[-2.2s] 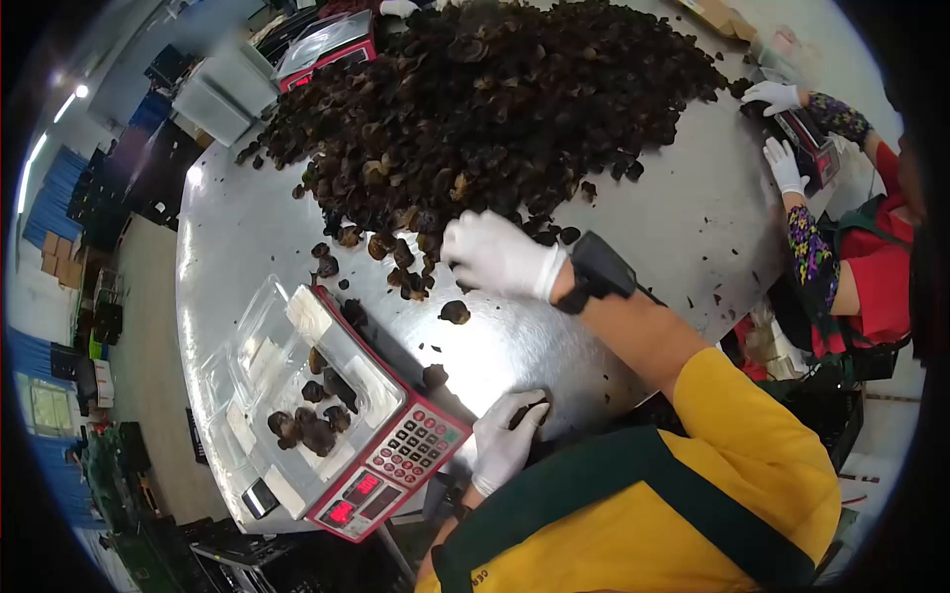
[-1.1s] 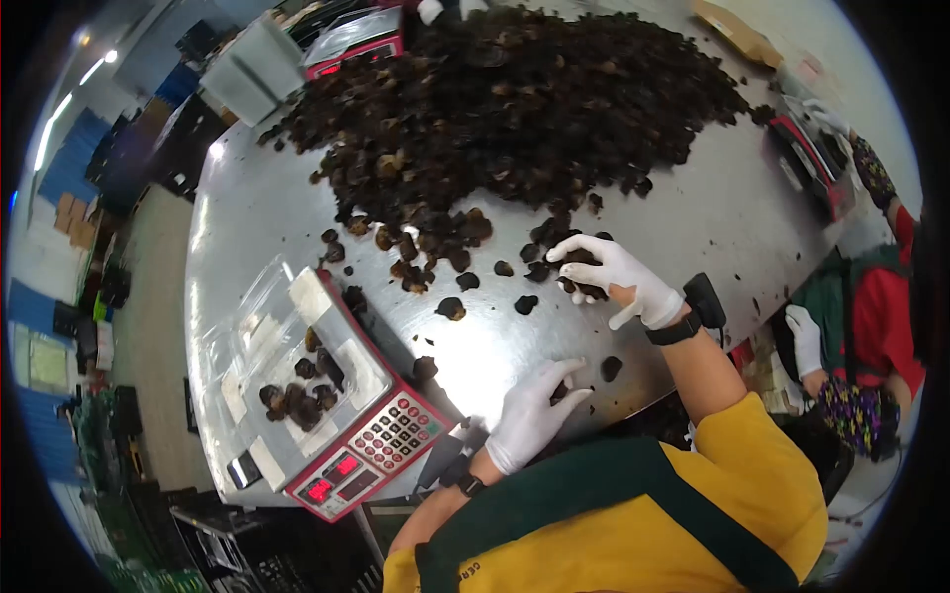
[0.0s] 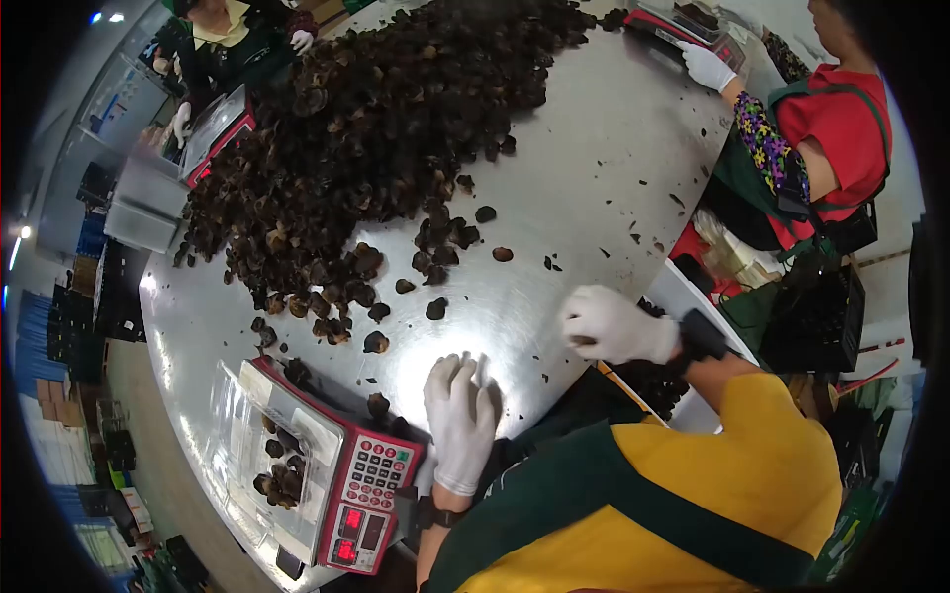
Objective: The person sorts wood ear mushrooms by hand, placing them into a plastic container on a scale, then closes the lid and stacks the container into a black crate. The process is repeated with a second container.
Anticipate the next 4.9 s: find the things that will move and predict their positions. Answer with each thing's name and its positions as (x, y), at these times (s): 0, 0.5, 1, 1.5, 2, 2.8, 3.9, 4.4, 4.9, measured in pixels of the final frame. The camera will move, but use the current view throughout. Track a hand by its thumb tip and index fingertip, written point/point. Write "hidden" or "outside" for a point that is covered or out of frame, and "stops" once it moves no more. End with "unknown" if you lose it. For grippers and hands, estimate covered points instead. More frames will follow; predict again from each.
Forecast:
large brown wood ear mushroom: hidden hidden (508, 272) (508, 272) (486, 286) (571, 280) (541, 332) (549, 311) (560, 303)
small handful of wood ear mushrooms: hidden hidden hidden hidden hidden hidden (512, 361) (494, 370) (469, 382)
left hand: (481, 393)/(472, 364) (443, 257)/(422, 223) (489, 285)/(486, 272) (468, 317)/(437, 288) (466, 362)/(434, 332) (499, 358)/(493, 324) (530, 352)/(520, 322) (487, 362)/(502, 351) (471, 375)/(474, 365)
right hand: (575, 348)/(578, 342) (480, 232)/(467, 208) (526, 215)/(522, 220) (628, 236)/(627, 252) (512, 281)/(478, 277) (571, 295)/(561, 282) (552, 323)/(530, 317) (561, 298)/(545, 292) (577, 299)/(566, 290)

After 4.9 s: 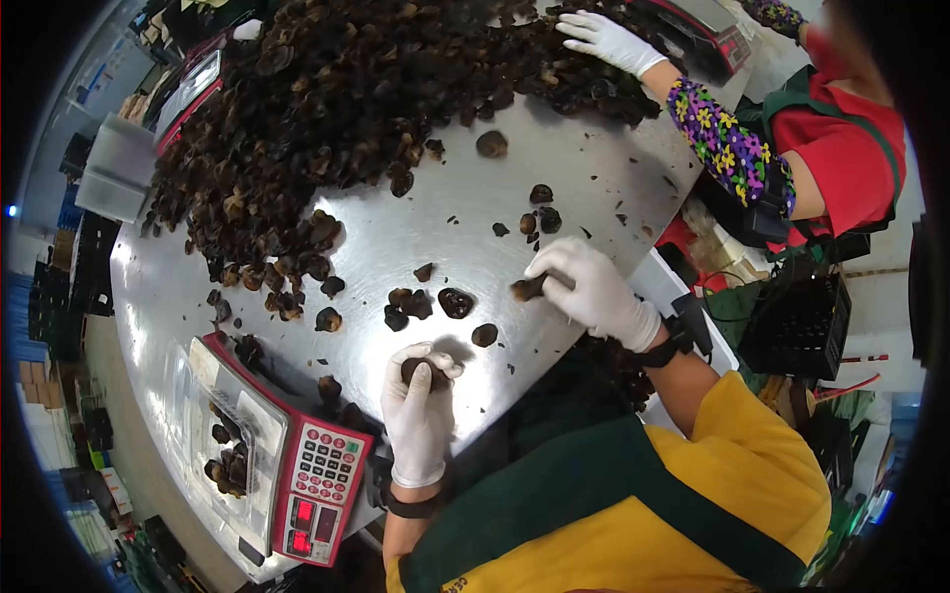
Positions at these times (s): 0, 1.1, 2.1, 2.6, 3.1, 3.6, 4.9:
large brown wood ear mushroom: (531, 286) hidden (531, 303) (559, 303) hidden hidden hidden
round dark wood ear mushroom: (491, 144) (491, 144) (469, 168) (504, 306) stops
small handful of wood ear mushrooms: (422, 372) (394, 378) (229, 468) hidden hidden hidden hidden
left hand: (425, 364)/(427, 352) (399, 373)/(394, 356) (199, 450)/(188, 438) (453, 399)/(414, 359) (507, 344)/(469, 295) (488, 341)/(458, 297) (481, 346)/(465, 308)
right hand: (551, 283)/(539, 272) (412, 324)/(407, 319) (446, 175)/(443, 153) (551, 328)/(551, 318) (635, 271)/(631, 264) (896, 360)/(806, 280) (400, 207)/(367, 177)

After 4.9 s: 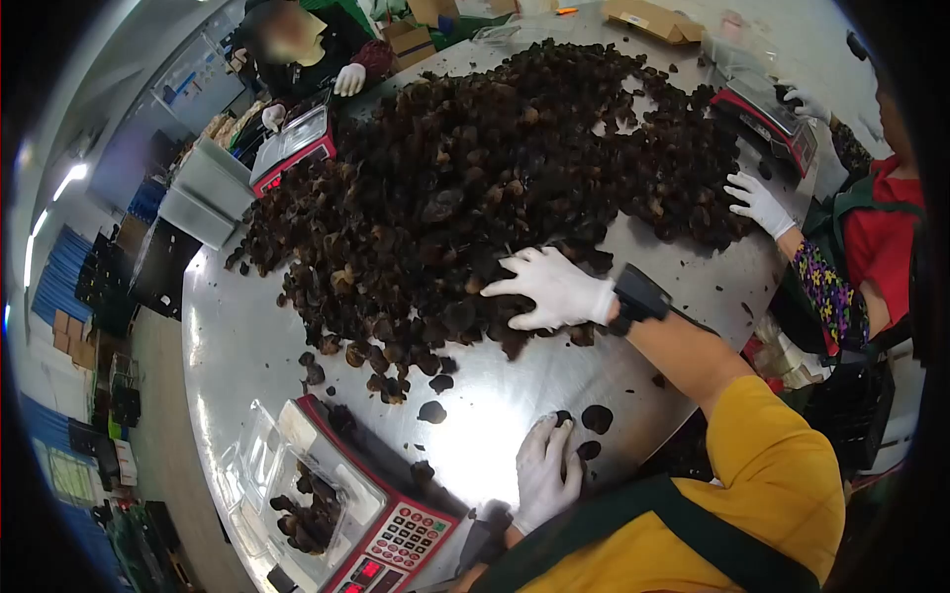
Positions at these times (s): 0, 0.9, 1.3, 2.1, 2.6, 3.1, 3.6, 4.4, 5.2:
left hand: (573, 454)/(567, 423) (572, 456)/(573, 429) (573, 456)/(575, 430) (572, 458)/(572, 435) (569, 458)/(567, 439) (571, 459)/(568, 439) (570, 458)/(568, 436) (565, 461)/(569, 445) (531, 441)/(533, 435)
right hand: (518, 323)/(489, 289) (491, 372)/(454, 329) (597, 307)/(594, 255) (534, 390)/(512, 349) (538, 380)/(515, 344) (540, 378)/(518, 342) (560, 384)/(532, 331) (637, 375)/(636, 348) (668, 311)/(653, 303)

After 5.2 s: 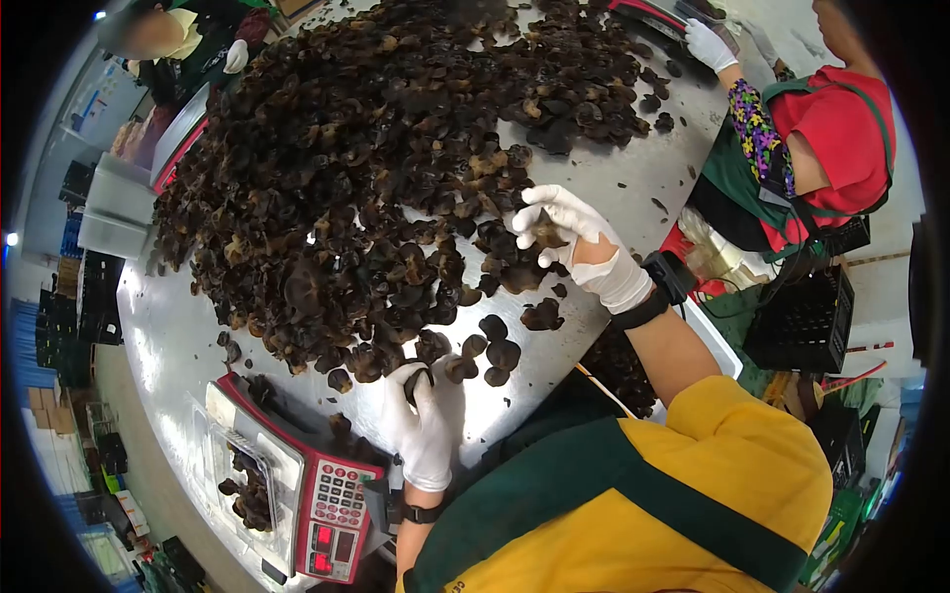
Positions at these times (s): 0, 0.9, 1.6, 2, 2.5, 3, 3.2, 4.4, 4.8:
handful of dark wood ear mushrooms: (417, 385) hidden (360, 345) (399, 335) (415, 328) (382, 360) (406, 366) (367, 413) (252, 504)
large floppy wood ear mushroom: hidden hidden hidden hidden hidden hidden hidden (383, 351) (257, 449)
left hand: (421, 375)/(421, 369) (411, 304)/(406, 293) (380, 325)/(370, 323) (411, 327)/(405, 310) (409, 325)/(408, 311) (365, 352)/(369, 331) (378, 350)/(386, 328) (367, 404)/(367, 394) (266, 527)/(245, 514)
right hand: (543, 213)/(525, 206) (484, 245)/(469, 220) (534, 248)/(523, 222) (451, 258)/(437, 246) (485, 246)/(456, 233) (429, 287)/(418, 293) (403, 336)/(398, 328) (416, 335)/(386, 328) (243, 434)/(254, 441)

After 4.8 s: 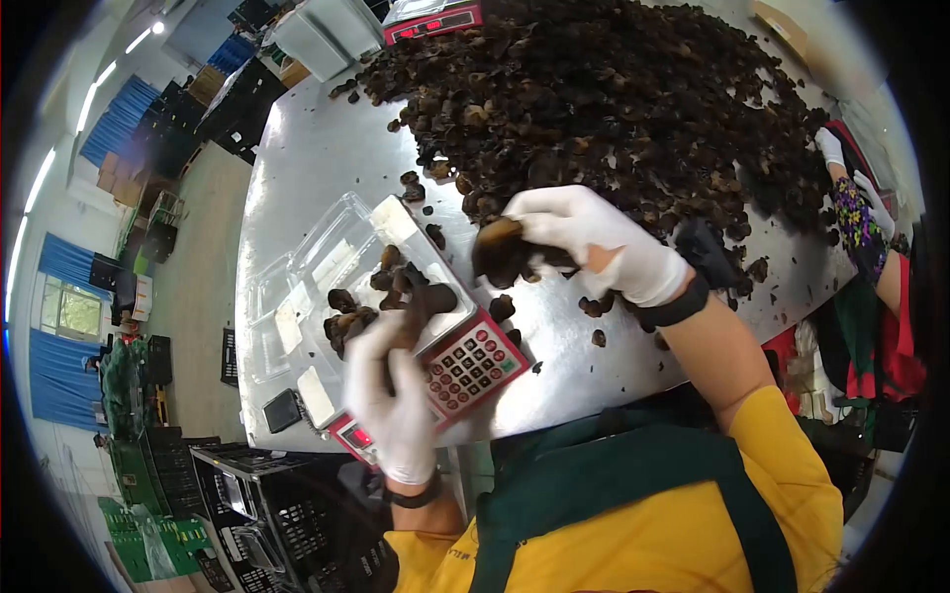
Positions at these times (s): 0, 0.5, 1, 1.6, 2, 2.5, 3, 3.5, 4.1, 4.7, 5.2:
large floppy wood ear mushroom: (508, 252) (353, 313) hidden hidden hidden hidden hidden hidden hidden hidden hidden
left hand: (401, 350)/(397, 320) (353, 319)/(332, 296) (412, 328)/(402, 296) (584, 294)/(584, 286) (572, 283)/(571, 274) (610, 246)/(607, 237) (567, 291)/(569, 281) (332, 309)/(314, 287) (437, 304)/(416, 268) (607, 272)/(613, 261) (650, 306)/(659, 293)
right hand: (514, 226)/(504, 245) (360, 299)/(352, 270) (616, 213)/(614, 192) (665, 190)/(657, 199) (631, 200)/(628, 194) (686, 194)/(674, 207) (651, 219)/(637, 215) (330, 273)/(346, 264) (657, 276)/(642, 275) (679, 330)/(679, 306) (679, 336)/(675, 325)

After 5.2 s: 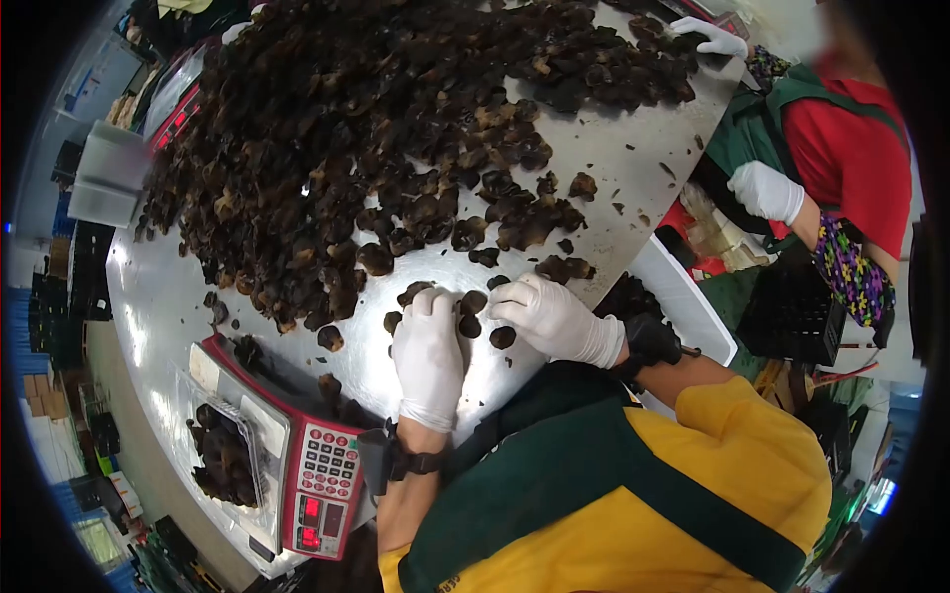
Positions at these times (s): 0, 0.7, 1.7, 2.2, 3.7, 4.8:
left hand: (452, 317)/(454, 298) (449, 334)/(442, 326) (197, 500)/(188, 485) (207, 490)/(163, 479) (193, 539)/(178, 518) (223, 487)/(200, 467)
right hand: (511, 322)/(497, 316) (462, 233)/(467, 222) (198, 449)/(188, 438) (202, 500)/(190, 473) (261, 413)/(269, 392) (265, 445)/(257, 440)

